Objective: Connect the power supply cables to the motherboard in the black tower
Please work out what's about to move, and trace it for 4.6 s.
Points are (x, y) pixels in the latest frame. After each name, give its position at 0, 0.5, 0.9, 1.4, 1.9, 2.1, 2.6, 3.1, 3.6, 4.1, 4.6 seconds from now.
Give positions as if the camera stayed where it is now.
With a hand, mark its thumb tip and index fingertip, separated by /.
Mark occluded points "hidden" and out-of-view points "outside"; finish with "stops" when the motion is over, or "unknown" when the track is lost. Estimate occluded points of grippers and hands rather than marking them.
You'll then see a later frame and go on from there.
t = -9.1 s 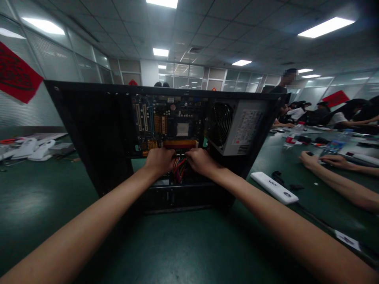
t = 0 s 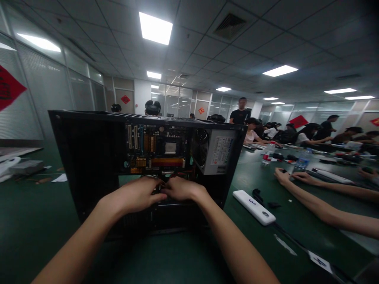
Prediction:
multicolored power cable bundle with connector: (166, 183) (168, 184) (159, 188) (151, 178) (169, 180) (171, 180) (168, 179) (166, 186) (168, 186) (167, 187) (165, 187)
left hand: (166, 197)/(167, 186) (148, 199)/(157, 175) (149, 193)/(155, 187) (150, 168)/(153, 159) (163, 177)/(168, 156) (164, 175)/(167, 155) (154, 169)/(160, 161) (162, 175)/(167, 174) (163, 178)/(167, 176) (161, 177)/(164, 175) (161, 175)/(162, 177)
right hand: (162, 191)/(164, 194) (163, 157)/(162, 164) (166, 154)/(165, 156) (156, 168)/(156, 169) (168, 159)/(161, 149) (167, 159)/(160, 153) (175, 166)/(158, 150) (179, 175)/(175, 176) (178, 178)/(177, 175) (177, 178)/(176, 176) (173, 176)/(170, 175)

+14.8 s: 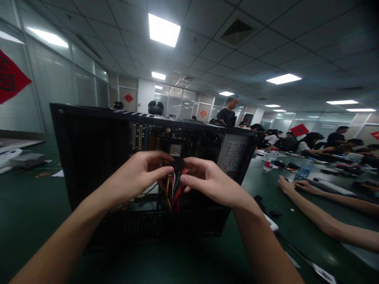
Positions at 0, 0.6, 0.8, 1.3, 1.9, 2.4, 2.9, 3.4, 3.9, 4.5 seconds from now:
multicolored power cable bundle with connector: (174, 186) (181, 183) (182, 182) (178, 180) (172, 191) (170, 190) stops
left hand: (176, 170)/(177, 161) (175, 176)/(182, 152) (176, 171)/(180, 150) (171, 168)/(177, 156) (164, 179)/(169, 178) (166, 178)/(170, 180) (164, 179)/(170, 181) (164, 180)/(168, 181) stops
right hand: (180, 178)/(171, 168) (185, 163)/(179, 155) (188, 162)/(179, 154) (185, 164)/(176, 150) (184, 182)/(182, 180) (180, 181)/(180, 180) (179, 181)/(179, 180) stops

